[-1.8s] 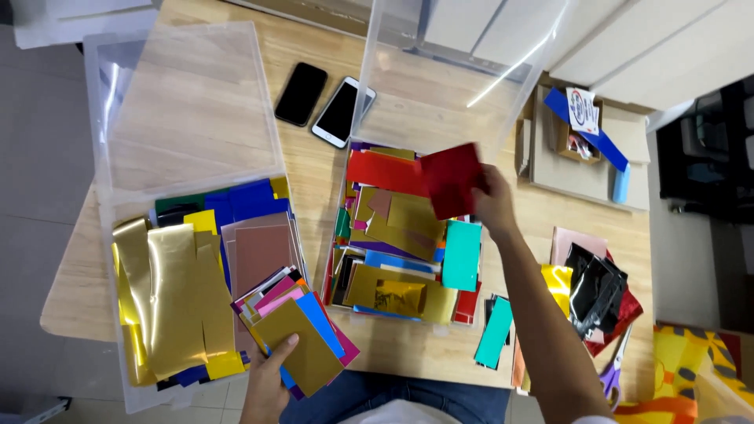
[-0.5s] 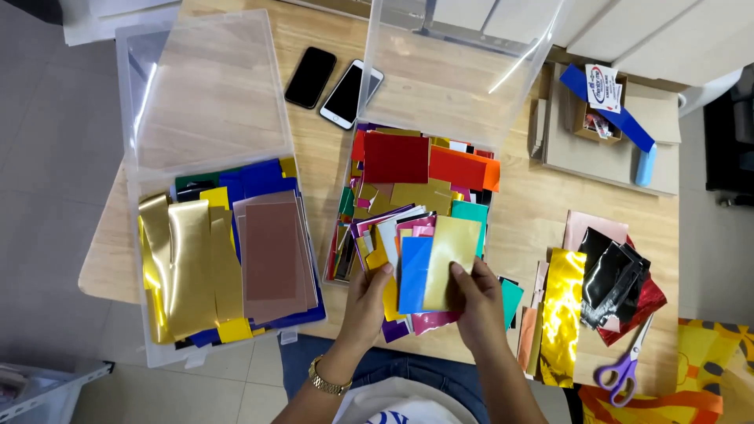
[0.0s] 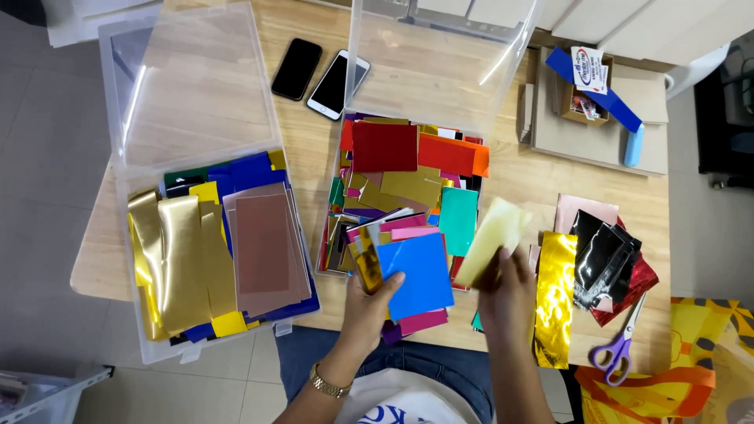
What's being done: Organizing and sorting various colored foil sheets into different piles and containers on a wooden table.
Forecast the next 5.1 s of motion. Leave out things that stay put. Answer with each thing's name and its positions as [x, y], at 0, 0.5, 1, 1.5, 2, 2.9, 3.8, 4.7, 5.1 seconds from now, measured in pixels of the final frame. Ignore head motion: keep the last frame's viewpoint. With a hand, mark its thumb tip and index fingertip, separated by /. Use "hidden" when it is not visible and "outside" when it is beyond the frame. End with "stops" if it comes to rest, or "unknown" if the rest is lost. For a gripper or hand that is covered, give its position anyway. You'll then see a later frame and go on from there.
stack of mixed-color foil sheets: [398, 271] [336, 270] [385, 238] [392, 243] [344, 254] [352, 239] [371, 249] [368, 241] [365, 251]
gold foil rectangle: [492, 244] [467, 161] [469, 157] [469, 157] hidden hidden hidden hidden hidden
bright blue foil sheets: [416, 276] [351, 264] [408, 233] [482, 228] [472, 160] [447, 146] stops
light pink foil sheet: hidden hidden [406, 199] [421, 238] [370, 245] [380, 227] [433, 239] [394, 270] [407, 261]
matte gold foil sheet: hidden hidden hidden hidden hidden hidden [390, 241] [395, 236] [398, 226]
left hand: [401, 274]/[392, 260] [335, 267]/[321, 258] [392, 244]/[379, 226] [402, 251]/[385, 235] [350, 259]/[340, 249] [358, 244]/[350, 240] [368, 249]/[363, 243] stops
right hand: [503, 248]/[506, 234] [472, 158]/[474, 159] [427, 239]/[435, 225] [492, 240]/[486, 232] [486, 163]/[485, 175] [428, 216]/[424, 204] [441, 245]/[434, 231] [410, 278]/[411, 266] [420, 269]/[421, 266]

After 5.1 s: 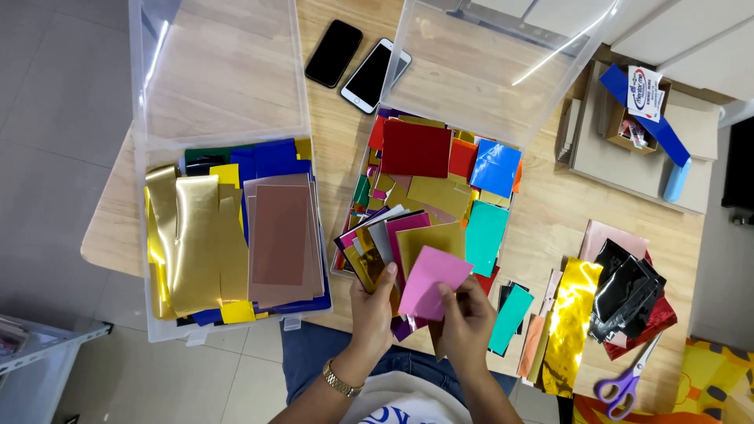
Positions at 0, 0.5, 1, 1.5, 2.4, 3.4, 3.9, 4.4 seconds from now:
stack of mixed-color foil sheets: [386, 261] [387, 263] [389, 265] [386, 257] [317, 257] [315, 259] [390, 270] [400, 287]
light pink foil sheet: [434, 283] [476, 261] [501, 279] [438, 328] [493, 173] [489, 188] [494, 191] [494, 191]
matte gold foil sheet: [429, 245] [477, 234] [505, 246] [438, 285] [484, 159] [498, 166] stops
magenta foil sheet: [404, 236] [411, 258] [404, 249] [408, 247] [338, 248] [335, 252] [418, 275] [489, 294]
left hand: [392, 268]/[387, 257] [394, 268]/[383, 266] [390, 265]/[385, 259] [396, 269]/[382, 261] [314, 253]/[299, 257] [312, 257]/[298, 259] [393, 272]/[388, 261] [413, 292]/[403, 277]
right hand: [442, 288]/[443, 285] [481, 271]/[485, 267] [507, 288]/[527, 268] [451, 321]/[452, 300] [507, 178]/[510, 164] [502, 187]/[508, 183] [421, 275]/[429, 248] [489, 294]/[487, 284]

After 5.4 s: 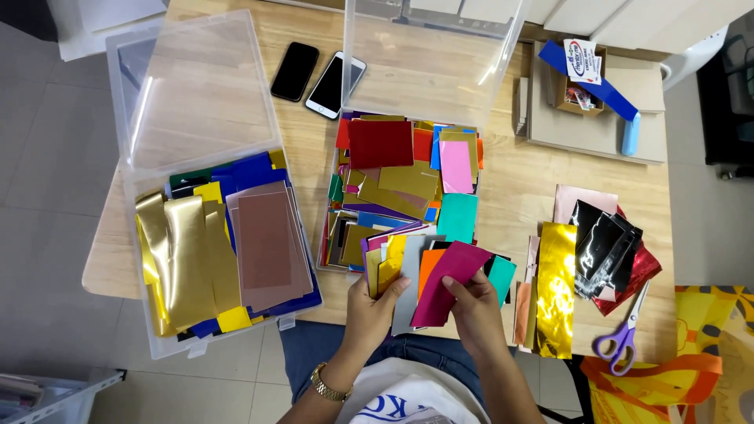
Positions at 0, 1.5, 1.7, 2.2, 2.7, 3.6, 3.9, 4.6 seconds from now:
stack of mixed-color foil sheets: [396, 271] [401, 271] [385, 262] [389, 265] [378, 258] [392, 276] [386, 268] [366, 266]
magenta foil sheet: [450, 284] [462, 278] [463, 278] [428, 287] [443, 291] [440, 289] [461, 279] [500, 209]
silver-white foil sheets: [410, 280] [430, 291] [425, 275] [424, 259] [421, 241] [424, 257] [425, 262] [400, 269]
left hand: [408, 282]/[399, 269] [412, 281]/[404, 273] [398, 276]/[390, 266] [400, 278]/[392, 266] [389, 271]/[377, 256] [414, 298]/[403, 276] [410, 293]/[397, 269] [382, 278]/[369, 261]
right hand: [446, 280]/[450, 260] [462, 276]/[472, 260] [466, 275]/[468, 263] [431, 285]/[429, 267] [444, 290]/[449, 274] [433, 287]/[449, 261] [463, 279]/[486, 260] [509, 227]/[512, 208]

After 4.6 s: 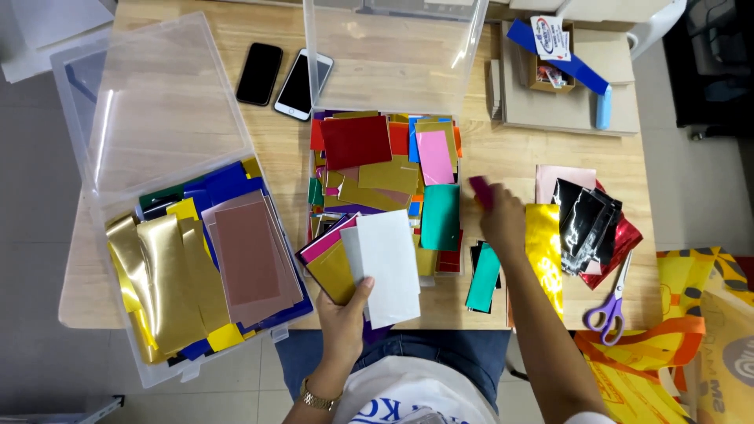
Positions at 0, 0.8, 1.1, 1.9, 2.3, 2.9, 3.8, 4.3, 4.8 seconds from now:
stack of mixed-color foil sheets: [351, 269] [305, 271] [308, 263] [308, 261] [272, 280] [300, 258] [356, 261] [359, 261] [352, 261]
magenta foil sheet: [482, 193] [432, 142] [428, 134] [438, 144] stops
silver-white foil sheets: [386, 267] [334, 263] [339, 255] [338, 255] [298, 272] [328, 251] [418, 262] [429, 257] [433, 262]
left hand: [369, 279]/[354, 263] [316, 271]/[293, 269] [322, 265]/[301, 257] [321, 263]/[298, 264] [283, 282]/[247, 290] [316, 268]/[293, 257] [379, 277]/[373, 265] [381, 276]/[372, 262] [363, 273]/[348, 258]
right hand: [492, 211]/[493, 191] [441, 143]/[438, 136] [420, 135]/[424, 120] [338, 139]/[338, 111] [306, 143]/[304, 120] [347, 235]/[346, 207] [422, 264]/[413, 253] [433, 264]/[432, 241] [436, 267]/[430, 250]

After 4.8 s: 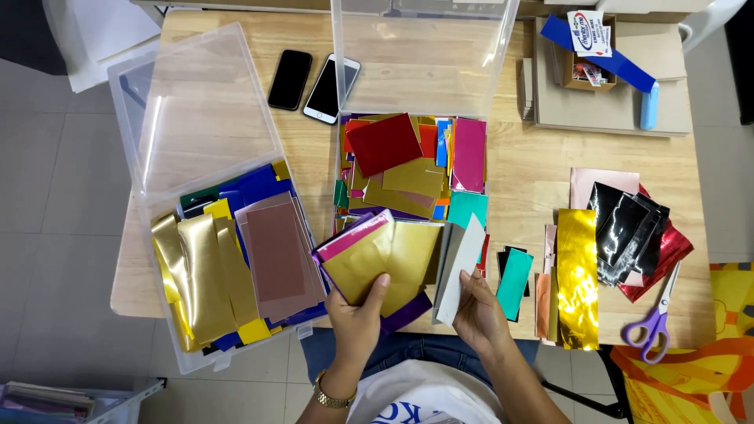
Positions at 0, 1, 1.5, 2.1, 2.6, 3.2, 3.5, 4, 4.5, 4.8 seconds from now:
stack of mixed-color foil sheets: [377, 266] [360, 270] [342, 273] [393, 250] [416, 239] [458, 154] stops
silver-white foil sheets: [459, 270] [487, 167] [466, 151] [472, 150] [472, 150] hidden hidden hidden hidden hidden
stack of long gold and blue foil strips: [395, 231] [395, 231] [395, 231] [395, 231] [395, 231] [395, 231] [395, 231] [395, 231] [372, 243] [357, 259]
left hand: [387, 279]/[374, 263] [369, 277]/[357, 267] [348, 270]/[333, 265] [402, 254]/[383, 237] [409, 264]/[395, 241] [362, 266]/[354, 247] [392, 163]/[377, 138] [382, 149]/[391, 120] [365, 286]/[342, 252] [365, 274]/[331, 236]
right hand: [463, 274]/[458, 257] [486, 173]/[509, 150] [468, 154]/[467, 142] [438, 230]/[425, 219] [435, 247]/[435, 244] [470, 164]/[474, 158] [471, 179]/[480, 167] [516, 265]/[520, 255] [416, 263]/[421, 225] [414, 268]/[411, 244]

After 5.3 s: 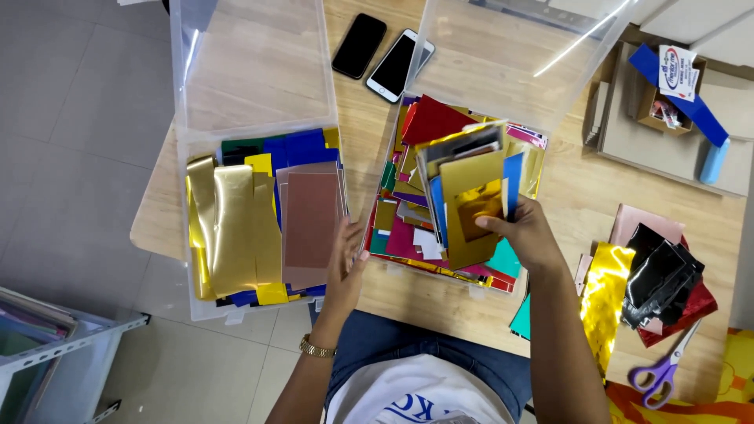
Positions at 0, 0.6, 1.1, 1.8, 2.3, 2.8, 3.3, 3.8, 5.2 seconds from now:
stack of long gold and blue foil strips: [469, 196] [355, 287] [306, 289] [340, 289] [349, 354] [356, 348] [473, 287] [467, 299] [502, 312]
small shiny gold foil piece: [481, 211] [366, 289] [319, 286] [346, 291] [360, 339] [350, 359] [492, 294] [552, 290] hidden
left hand: [368, 253]/[349, 217] [354, 288]/[324, 255] [309, 284]/[262, 258] [341, 286]/[309, 246] [347, 356]/[355, 301] [351, 350]/[360, 293] [459, 290]/[440, 250] [449, 297]/[432, 254] [476, 306]/[445, 250]
right hand: [470, 223]/[476, 209] [404, 285]/[408, 257] [442, 262]/[446, 220] [425, 268]/[435, 245] [418, 270]/[420, 269] [445, 268]/[443, 262] [468, 310]/[495, 295] [541, 304]/[539, 292] [485, 328]/[523, 290]

